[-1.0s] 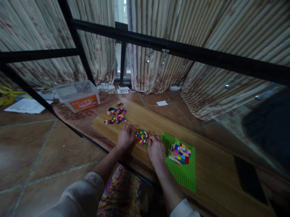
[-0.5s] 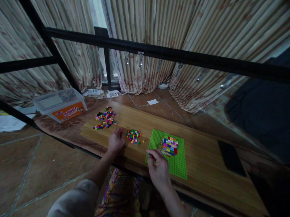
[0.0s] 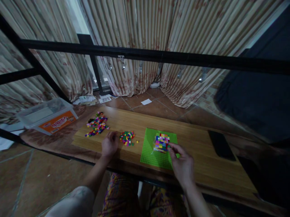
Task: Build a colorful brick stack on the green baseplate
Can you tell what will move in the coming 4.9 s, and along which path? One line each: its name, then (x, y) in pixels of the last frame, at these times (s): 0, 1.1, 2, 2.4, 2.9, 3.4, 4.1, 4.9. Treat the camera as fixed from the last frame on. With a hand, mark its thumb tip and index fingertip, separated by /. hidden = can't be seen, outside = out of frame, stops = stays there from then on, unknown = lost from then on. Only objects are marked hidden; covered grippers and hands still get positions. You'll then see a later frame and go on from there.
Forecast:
small dark green brick: (133, 144) (133, 144) (133, 144) (133, 144) (133, 144) (132, 145) (133, 152) (165, 142)
right hand: (170, 149)/(168, 145) (167, 145)/(164, 143) (166, 145)/(164, 145) (166, 145)/(162, 146) (144, 161)/(140, 161) (134, 147)/(132, 146) (135, 153)/(132, 152) (167, 145)/(164, 142)

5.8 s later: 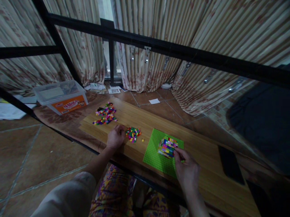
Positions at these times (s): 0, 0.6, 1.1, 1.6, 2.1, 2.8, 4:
small yellow brick: (143, 140) (143, 140) (143, 140) (143, 140) (143, 140) (143, 160) (175, 148)
right hand: (176, 152)/(174, 150) (175, 152)/(172, 151) (176, 153)/(174, 152) (145, 168)/(142, 167) (144, 145)/(143, 141) (146, 164)/(141, 161) (177, 151)/(174, 149)

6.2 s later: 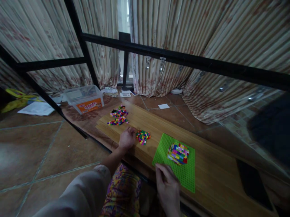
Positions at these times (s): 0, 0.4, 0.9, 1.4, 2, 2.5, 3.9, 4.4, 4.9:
small yellow brick: hidden hidden (148, 139) (148, 144) (192, 161) (188, 156) (189, 155) (190, 155) hidden
right hand: (158, 170)/(154, 167) (151, 141)/(147, 138) (149, 141)/(147, 139) (151, 147)/(147, 146) (195, 165)/(192, 162) (190, 159)/(187, 157) (190, 157)/(189, 154) (192, 156)/(190, 154) (192, 168)/(187, 155)

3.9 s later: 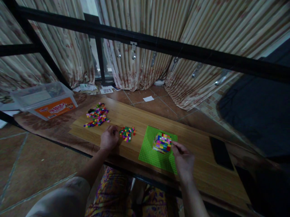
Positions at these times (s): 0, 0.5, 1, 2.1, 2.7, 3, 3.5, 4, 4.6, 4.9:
small magenta brick: hidden hidden hidden hidden hidden hidden (134, 148) (141, 159) (130, 166) hidden
small green brick: hidden hidden hidden hidden hidden hidden hidden (144, 160) (139, 161) (133, 141)
left hand: (116, 131)/(118, 130) (116, 131)/(118, 130) (116, 131)/(119, 130) (116, 132)/(119, 131) (116, 131)/(119, 131) (117, 132)/(119, 131) (116, 131)/(119, 130) (143, 166)/(143, 160) (132, 166)/(131, 165) (121, 150)/(123, 150)
right hand: (173, 145)/(172, 142) (174, 144)/(173, 142) (175, 155)/(170, 143) (150, 155)/(146, 150) (128, 142)/(131, 141) (131, 145)/(131, 144) (135, 149)/(136, 150) (145, 163)/(144, 156) (140, 162)/(139, 158) (135, 143)/(131, 142)

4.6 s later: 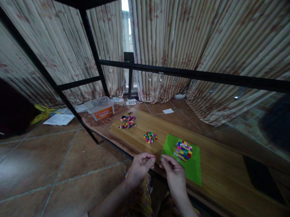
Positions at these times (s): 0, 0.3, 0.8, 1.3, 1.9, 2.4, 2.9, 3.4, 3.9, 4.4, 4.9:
small green brick: (161, 157) (155, 143) hidden hidden hidden hidden hidden hidden hidden hidden hidden
left hand: (156, 158)/(155, 159) (145, 148)/(147, 149) (145, 144)/(147, 145) (147, 147)/(149, 147) (151, 150)/(149, 160) (148, 145)/(150, 146) (146, 145)/(148, 142) (147, 143)/(149, 143) (153, 148)/(151, 157) (147, 148)/(149, 148) (144, 144)/(145, 141)
right hand: (163, 158)/(161, 156) (157, 145)/(153, 144) (152, 144)/(150, 142) (151, 148)/(150, 150) (152, 156)/(149, 157) (156, 145)/(154, 144) (151, 143)/(148, 141) (152, 144)/(151, 144) (152, 154)/(150, 154) (156, 147)/(153, 146) (151, 142)/(149, 141)

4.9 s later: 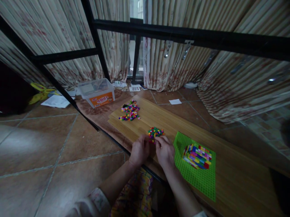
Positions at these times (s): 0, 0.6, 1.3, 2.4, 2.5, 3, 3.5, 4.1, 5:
small purple brick: hidden hidden hidden (171, 159) (179, 163) (192, 176) (193, 175) (212, 171) (196, 155)
left hand: (147, 142)/(150, 138) (148, 141)/(152, 140) (149, 146)/(153, 141) (160, 147)/(159, 153) (158, 145)/(158, 146) (156, 145)/(154, 138) (157, 140)/(155, 132) (143, 129)/(144, 125) (143, 127)/(143, 125)
right hand: (157, 141)/(153, 139) (153, 139)/(151, 139) (156, 141)/(152, 139) (171, 162)/(169, 159) (179, 165)/(178, 164) (191, 179)/(192, 177) (193, 179)/(192, 175) (214, 175)/(210, 171) (200, 158)/(195, 154)

